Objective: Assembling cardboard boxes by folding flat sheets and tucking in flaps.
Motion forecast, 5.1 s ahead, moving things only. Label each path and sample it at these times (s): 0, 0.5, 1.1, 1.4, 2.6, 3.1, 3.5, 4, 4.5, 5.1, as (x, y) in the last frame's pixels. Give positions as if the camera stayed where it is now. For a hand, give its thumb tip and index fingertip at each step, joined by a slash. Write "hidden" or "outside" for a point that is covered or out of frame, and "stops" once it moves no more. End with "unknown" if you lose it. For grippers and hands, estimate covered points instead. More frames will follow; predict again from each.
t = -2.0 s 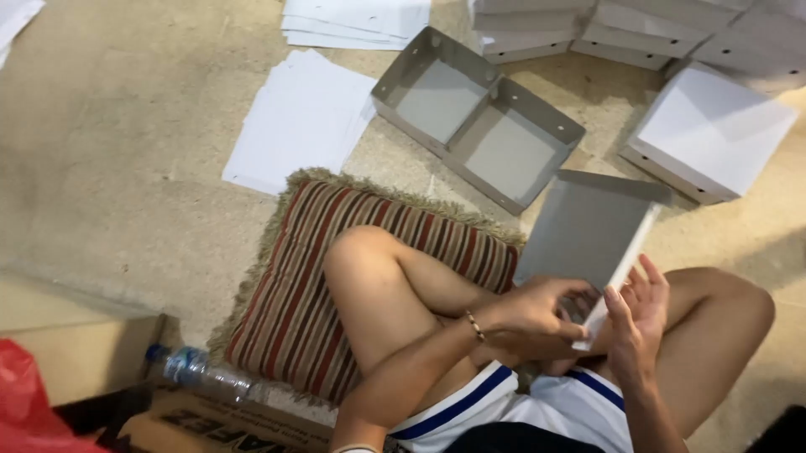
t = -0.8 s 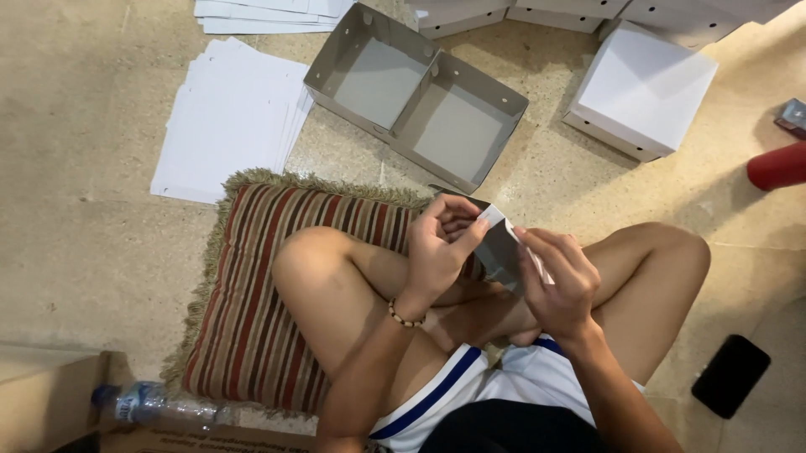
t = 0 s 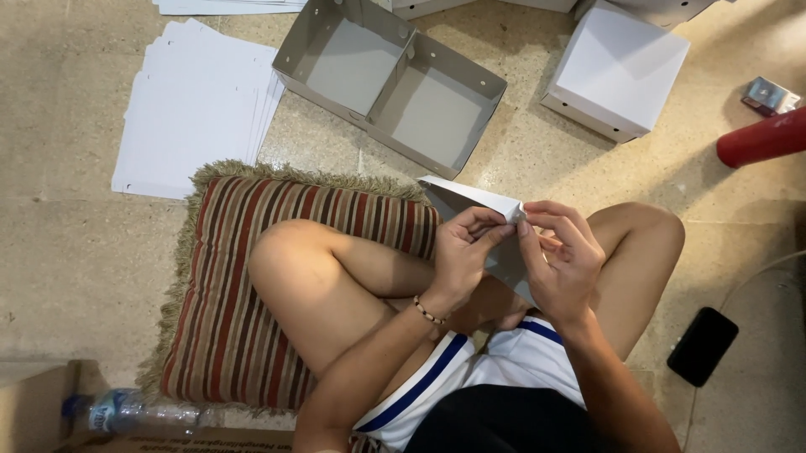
white cardboard box lid: (491, 226) (492, 225) (492, 225) (491, 224) (465, 214) (465, 213) (466, 211) (462, 212) (473, 211) (477, 209)
left hand: (515, 229)/(508, 221) (516, 228)/(510, 222) (517, 230)/(511, 222) (516, 230)/(510, 225) (492, 226)/(491, 216) (494, 230)/(493, 218) (493, 228)/(494, 216) (489, 224)/(487, 211) (493, 217)/(488, 208) (504, 216)/(499, 213)
right hand: (520, 219)/(522, 214) (521, 222)/(523, 219) (522, 220)/(522, 220) (521, 222)/(520, 220) (502, 235)/(506, 217) (501, 234)/(502, 219) (505, 237)/(508, 215) (495, 234)/(490, 216) (502, 228)/(503, 211) (513, 216)/(516, 210)

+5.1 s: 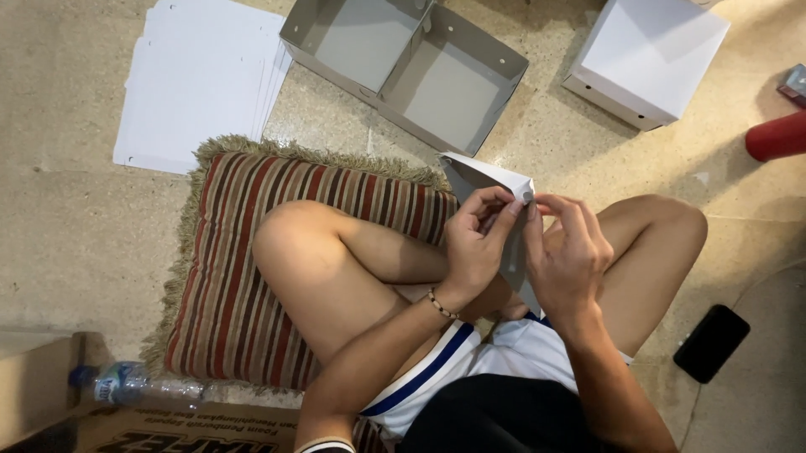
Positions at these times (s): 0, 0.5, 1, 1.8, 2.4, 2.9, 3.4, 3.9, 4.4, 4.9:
white cardboard box lid: (494, 195) (501, 200) (491, 204) (488, 201) (494, 192) (491, 189) (491, 187) (489, 190) (487, 194) (450, 146)
left hand: (522, 204)/(517, 200) (525, 209)/(522, 205) (519, 210)/(518, 210) (518, 209)/(514, 202) (520, 215)/(517, 203) (522, 228)/(519, 208) (522, 223)/(518, 195) (522, 218)/(519, 184) (522, 201)/(517, 185) (576, 226)/(588, 209)
right hand: (532, 204)/(536, 197) (533, 203)/(541, 198) (526, 204)/(528, 200) (529, 210)/(525, 205) (518, 212)/(515, 193) (511, 219)/(514, 189) (519, 220)/(523, 191) (524, 205)/(529, 188) (529, 205)/(523, 194) (588, 228)/(588, 213)

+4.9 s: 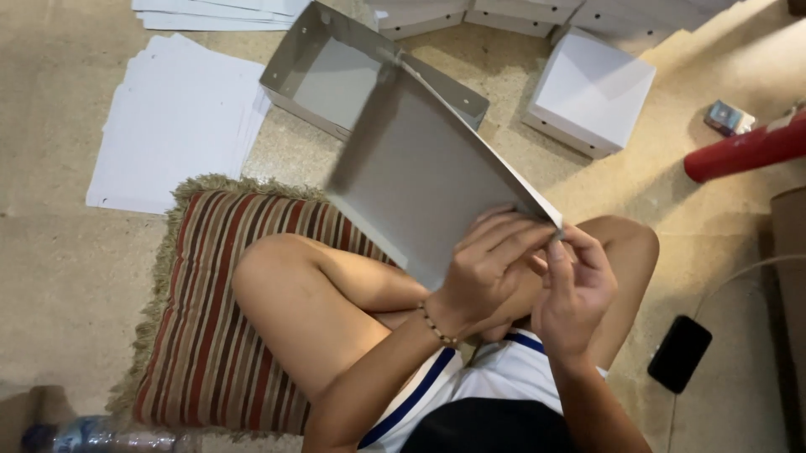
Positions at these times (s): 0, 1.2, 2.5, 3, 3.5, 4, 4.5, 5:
white cardboard box lid: (431, 174) (440, 186) (443, 238) (483, 260) (480, 217) (509, 241) (509, 188) (508, 190)
left hand: (546, 245)/(555, 229) (516, 238)/(524, 234) (548, 313)/(539, 309) (552, 337)/(548, 338) (504, 270)/(500, 213) (540, 306)/(522, 304) (529, 283)/(525, 274) (516, 282)/(510, 283)
right hand: (557, 247)/(556, 234) (527, 249)/(521, 238) (546, 259)/(540, 234) (580, 225)/(590, 205) (506, 271)/(520, 270) (560, 264)/(559, 261) (545, 255)/(559, 252) (521, 267)/(526, 267)

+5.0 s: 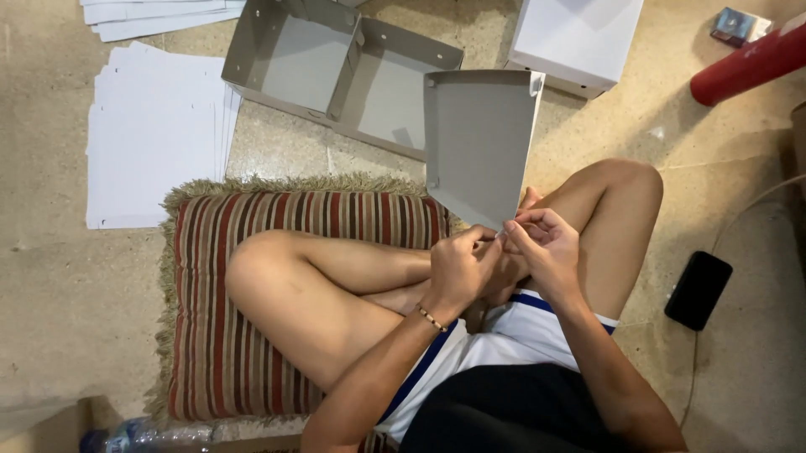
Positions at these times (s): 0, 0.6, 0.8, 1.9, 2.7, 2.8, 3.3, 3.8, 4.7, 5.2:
white cardboard box lid: (481, 145) (498, 147) (498, 145) (493, 144) (493, 144) (491, 147) (486, 147) (487, 158) (501, 135) (530, 123)
grey cardboard box base: (390, 86) (390, 86) (390, 86) (390, 86) (390, 86) (390, 86) (390, 86) (390, 86) (412, 135) (409, 120)
left hand: (503, 241)/(497, 242) (512, 247)/(514, 242) (511, 243)/(513, 238) (501, 229)/(499, 219) (502, 229)/(503, 218) (502, 230)/(506, 219) (494, 224)/(492, 212) (415, 208)/(413, 191) (395, 175)/(394, 175) (374, 141)/(365, 129)
right hand: (508, 224)/(515, 223) (538, 212)/(535, 213) (540, 215)/(534, 217) (514, 227)/(514, 228) (502, 233)/(506, 229) (502, 234)/(509, 231) (486, 247)/(506, 230) (531, 193)/(528, 174) (545, 170)/(543, 154) (574, 156)/(576, 139)

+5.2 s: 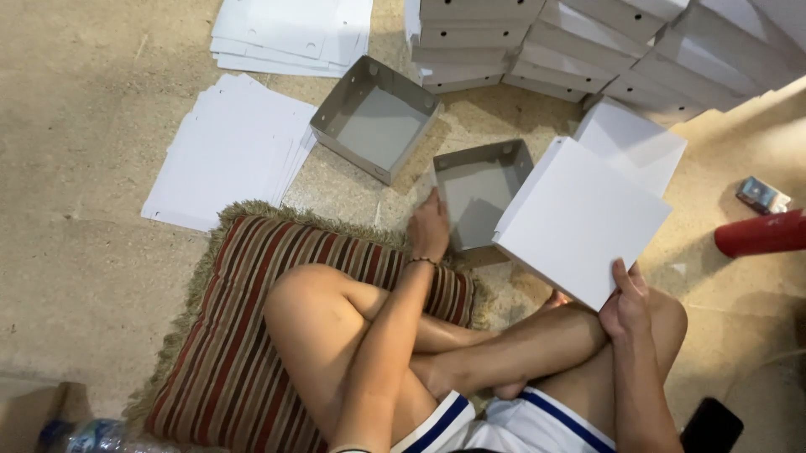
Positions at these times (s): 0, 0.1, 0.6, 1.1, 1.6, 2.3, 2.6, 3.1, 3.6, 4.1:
white cardboard box lid: (582, 224) (574, 224) (509, 197) (500, 197) (496, 200) (499, 199) (502, 197) (500, 195) (499, 189) (503, 178)
grey cardboard box base: (481, 195) (479, 197) (478, 248) stops
left hand: (442, 204)/(435, 191) (434, 199)/(430, 186) (459, 194)/(445, 193) (444, 195)/(434, 192) (440, 199)/(429, 198) (438, 211)/(425, 209) (445, 203)/(430, 201) (443, 213)/(429, 202) (436, 213)/(427, 198) (472, 130)/(454, 117)
right hand: (620, 263)/(623, 249) (611, 265)/(614, 251) (551, 217)/(551, 208) (533, 212)/(549, 217) (530, 223)/(544, 229) (524, 236)/(535, 237) (528, 237)/(535, 240) (527, 240)/(535, 238) (526, 241)/(534, 234) (554, 165)/(565, 159)

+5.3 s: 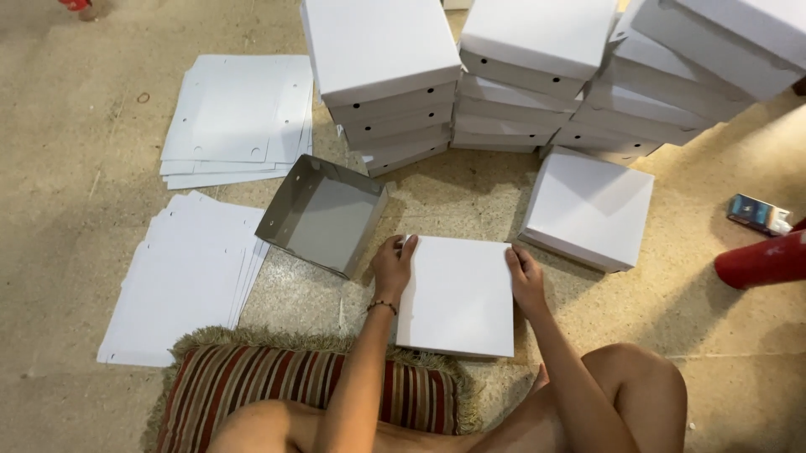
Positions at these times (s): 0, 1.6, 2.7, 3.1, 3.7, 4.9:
white cardboard box lid: (457, 294) (618, 213) stops
flat cardboard sheet: (180, 279) (181, 268) (73, 216) (412, 249) (480, 306) (441, 386)
left hand: (416, 235)/(404, 241) (238, 312)/(191, 291) (6, 275)/(13, 253) (339, 352)/(338, 338) (464, 376)/(458, 376) (481, 434)/(477, 417)
right hand: (510, 253)/(504, 250) (641, 292)/(638, 291) (622, 302)/(632, 304) (493, 415)/(488, 374) (482, 442)/(513, 405) (504, 412)/(502, 419)

